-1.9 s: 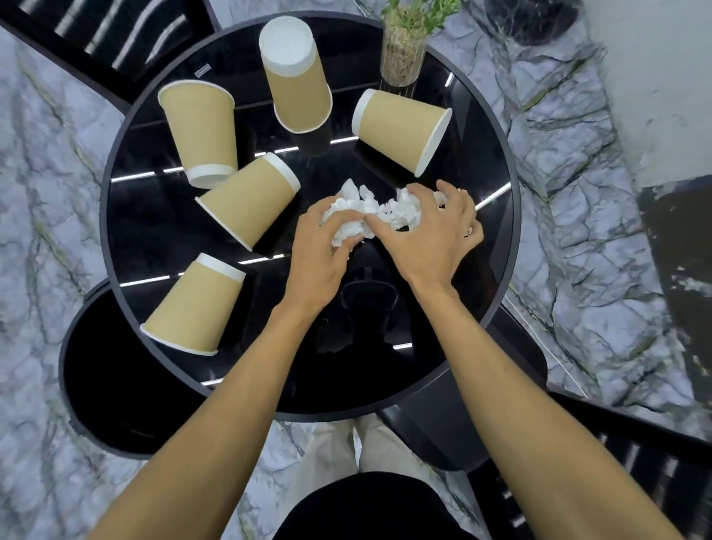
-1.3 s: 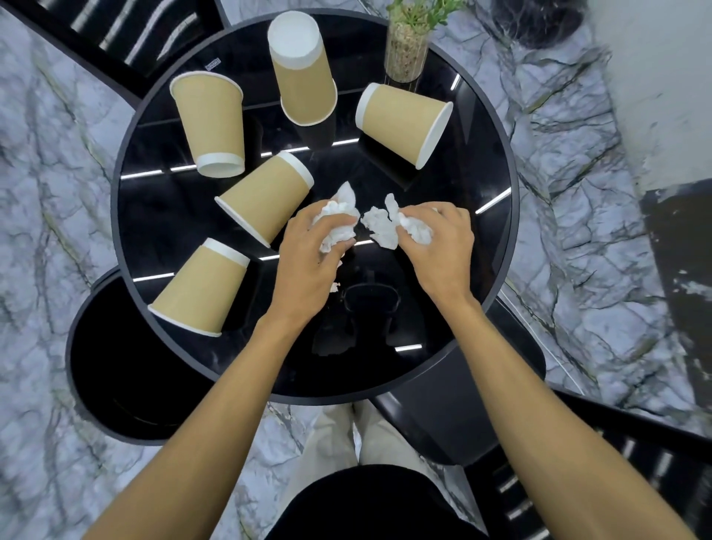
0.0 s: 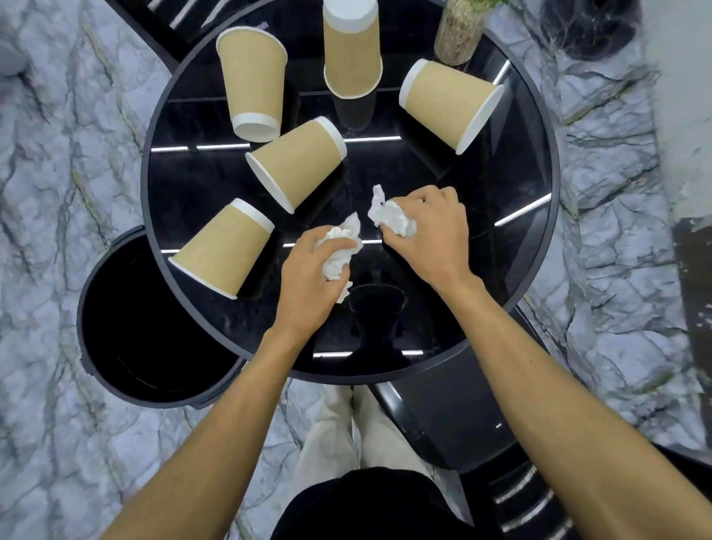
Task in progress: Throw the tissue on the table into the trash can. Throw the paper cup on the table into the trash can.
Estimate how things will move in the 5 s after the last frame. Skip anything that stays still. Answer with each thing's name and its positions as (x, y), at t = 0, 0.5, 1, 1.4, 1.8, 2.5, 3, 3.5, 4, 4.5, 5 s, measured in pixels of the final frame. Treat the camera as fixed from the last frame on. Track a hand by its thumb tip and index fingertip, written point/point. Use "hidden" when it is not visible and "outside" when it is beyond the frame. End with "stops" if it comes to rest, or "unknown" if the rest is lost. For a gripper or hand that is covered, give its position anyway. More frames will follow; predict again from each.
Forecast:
crumpled white tissue: (340, 247) (309, 278) (309, 304) (280, 342) outside outside (20, 370) (56, 415) stops
crumpled white tissue: (390, 214) (415, 218) (416, 236) (405, 232) (332, 227) (168, 264) (233, 301) (240, 312) stops
tan paper cup: (224, 248) (224, 248) (224, 248) (224, 248) (224, 248) (224, 248) (224, 248) (224, 248) (224, 248) (224, 248) (251, 236)
left hand: (343, 264)/(355, 240) (330, 273)/(339, 247) (335, 293)/(341, 269) (326, 300)/(327, 272) (234, 325)/(221, 297) outside (146, 353)/(126, 337) (122, 368)/(116, 355) (70, 361)/(63, 335) (150, 295)/(142, 254) (253, 275)/(220, 221)
right hand: (381, 223)/(388, 208) (407, 237)/(409, 226) (401, 261)/(405, 250) (388, 261)/(388, 246) (279, 280)/(283, 256) (16, 343)/(8, 317) (162, 342)/(165, 302) (147, 339)/(151, 319) (93, 365)/(102, 337) (225, 351)/(227, 318) (292, 310)/(291, 276)

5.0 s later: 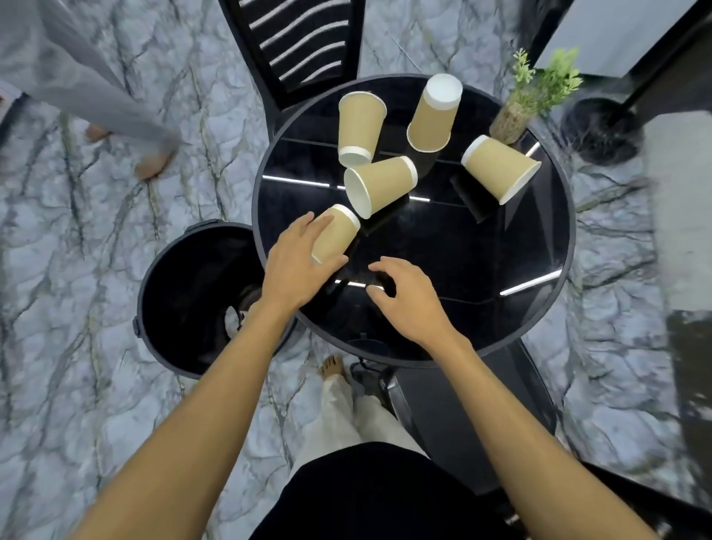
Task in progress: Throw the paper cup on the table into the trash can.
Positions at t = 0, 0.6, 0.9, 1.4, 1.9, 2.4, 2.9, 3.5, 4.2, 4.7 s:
tan paper cup: (334, 234) (305, 203) (299, 191) (297, 199) (241, 238) (154, 290) (240, 332) stops
tan paper cup: (380, 185) (380, 185) (377, 185) (371, 197) (300, 232) (186, 267) (210, 293) stops
left hand: (344, 256)/(328, 213) (314, 221)/(301, 184) (307, 199)/(293, 167) (302, 205)/(292, 175) (241, 249)/(224, 222) (131, 290)/(110, 274) (197, 340)/(186, 331) (169, 285)/(157, 265) (327, 243)/(322, 214) (366, 163)/(362, 134)
right hand: (369, 287)/(369, 264) (369, 214)/(377, 187) (358, 181)/(363, 156) (352, 188)/(356, 174) (272, 222)/(275, 207) (144, 255)/(152, 242) (217, 315)/(221, 299) (196, 272)/(194, 249) (389, 261)/(395, 238) (422, 186)/(432, 169)

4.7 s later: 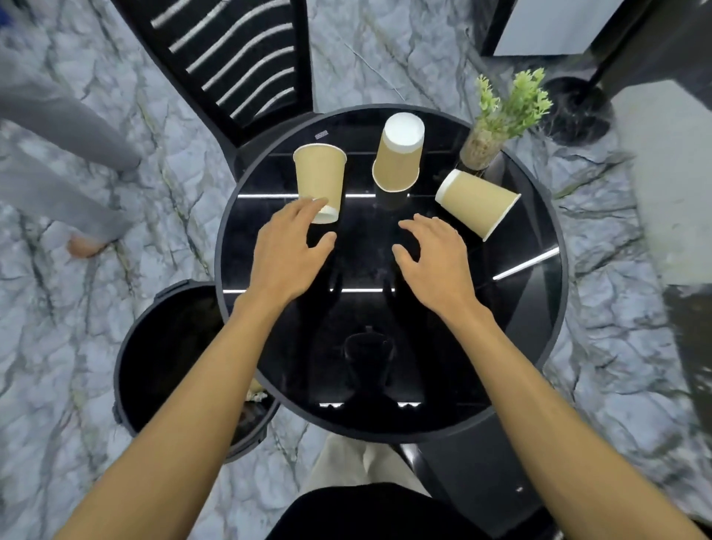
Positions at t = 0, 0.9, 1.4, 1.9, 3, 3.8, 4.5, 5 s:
tan paper cup: (320, 180) (320, 174) (318, 199) (225, 298) (179, 408) hidden hidden hidden
tan paper cup: (477, 203) (458, 205) (434, 224) (339, 285) (207, 357) hidden hidden hidden
left hand: (331, 230)/(322, 196) (335, 203)/(336, 174) (333, 231)/(333, 198) (249, 332)/(239, 296) (176, 408)/(162, 388) (140, 428)/(127, 408) (285, 335)/(273, 302) (326, 244)/(319, 216)
right hand: (397, 245)/(404, 220) (453, 211)/(448, 175) (425, 224)/(425, 188) (321, 295)/(314, 258) (191, 373)/(187, 346) (152, 406)/(148, 379) (341, 336)/(340, 306) (391, 242)/(394, 216)

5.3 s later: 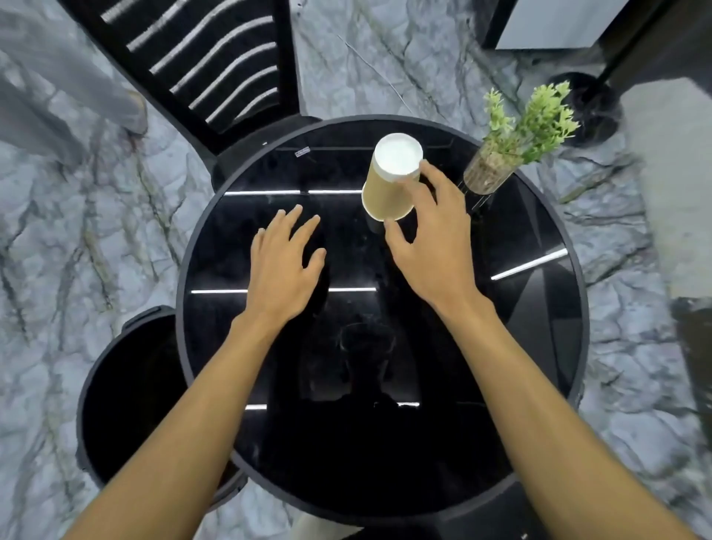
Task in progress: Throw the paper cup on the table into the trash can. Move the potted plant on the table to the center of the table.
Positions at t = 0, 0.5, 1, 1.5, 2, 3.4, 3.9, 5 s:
tan paper cup: (392, 178) (392, 174) (393, 184) (394, 219) (332, 282) (210, 375) (210, 375) hidden
left hand: (319, 248)/(312, 214) (329, 242)/(319, 207) (328, 242)/(319, 207) (329, 245)/(320, 210) (235, 371)/(217, 333) (82, 511)/(72, 492) (83, 487)/(70, 451) (366, 242)/(362, 206)
right hand: (389, 222)/(400, 178) (369, 189)/(384, 137) (374, 192)/(384, 139) (373, 234)/(382, 180) (293, 354)/(282, 294) (127, 462)/(122, 431) (122, 468)/(113, 420) (476, 249)/(500, 220)

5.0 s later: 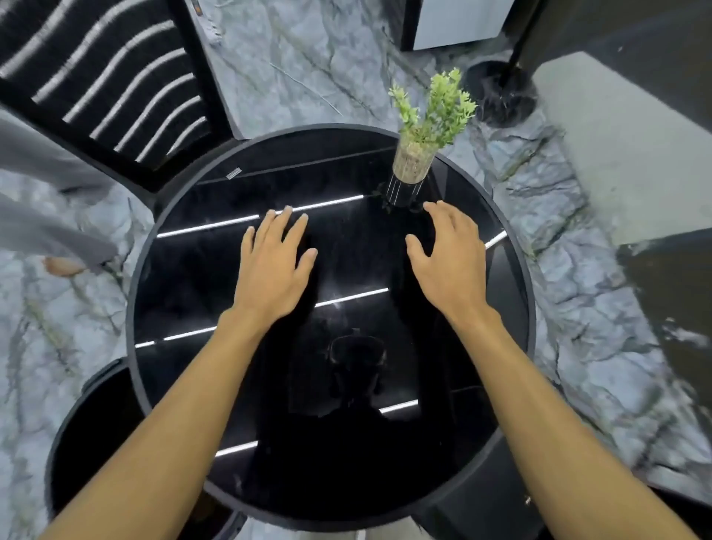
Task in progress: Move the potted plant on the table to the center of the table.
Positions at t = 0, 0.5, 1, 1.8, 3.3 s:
small green potted plant: (419, 145) (419, 145) (421, 142) (381, 210) (348, 268)
left hand: (309, 248)/(299, 215) (319, 215)/(309, 186) (319, 214)/(309, 185) (298, 276)/(289, 241) (277, 328)/(268, 293)
right hand: (412, 234)/(428, 203) (406, 170)/(442, 144) (398, 148)/(436, 127) (362, 235)/(395, 194) (326, 305)/(359, 264)

